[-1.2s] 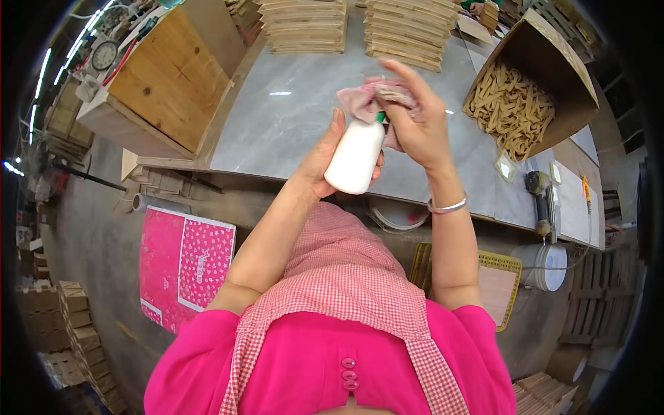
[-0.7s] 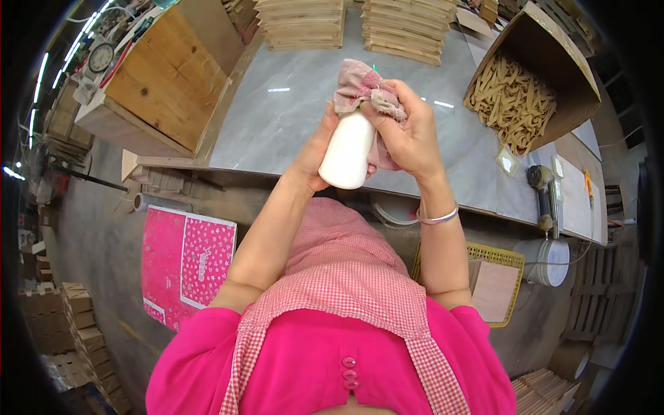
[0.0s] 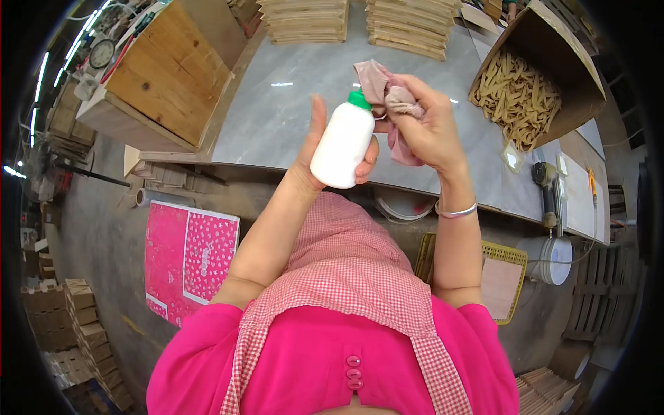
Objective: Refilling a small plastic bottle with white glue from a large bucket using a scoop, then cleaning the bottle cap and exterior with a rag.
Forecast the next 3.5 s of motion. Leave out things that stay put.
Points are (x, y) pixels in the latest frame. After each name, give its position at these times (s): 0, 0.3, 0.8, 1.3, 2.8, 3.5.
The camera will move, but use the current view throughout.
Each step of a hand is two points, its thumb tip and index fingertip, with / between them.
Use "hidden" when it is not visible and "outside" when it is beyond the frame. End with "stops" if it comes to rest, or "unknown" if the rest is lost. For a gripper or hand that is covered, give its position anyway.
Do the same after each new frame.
white glue bottle with green nozzle: (343, 143) (364, 152) (340, 160) (318, 140) (506, 157) (488, 197)
pink rag: (392, 101) (398, 97) (450, 139) (378, 148) (409, 129) (375, 110)
left hand: (305, 95)/(389, 122) (323, 102)/(395, 136) (318, 129)/(367, 151) (263, 115)/(328, 121) (415, 136)/(410, 125) (357, 84)/(383, 86)
right hand: (382, 106)/(378, 80) (385, 90)/(380, 71) (447, 137)/(451, 130) (370, 166)/(367, 144) (490, 164)/(511, 158) (363, 116)/(368, 85)

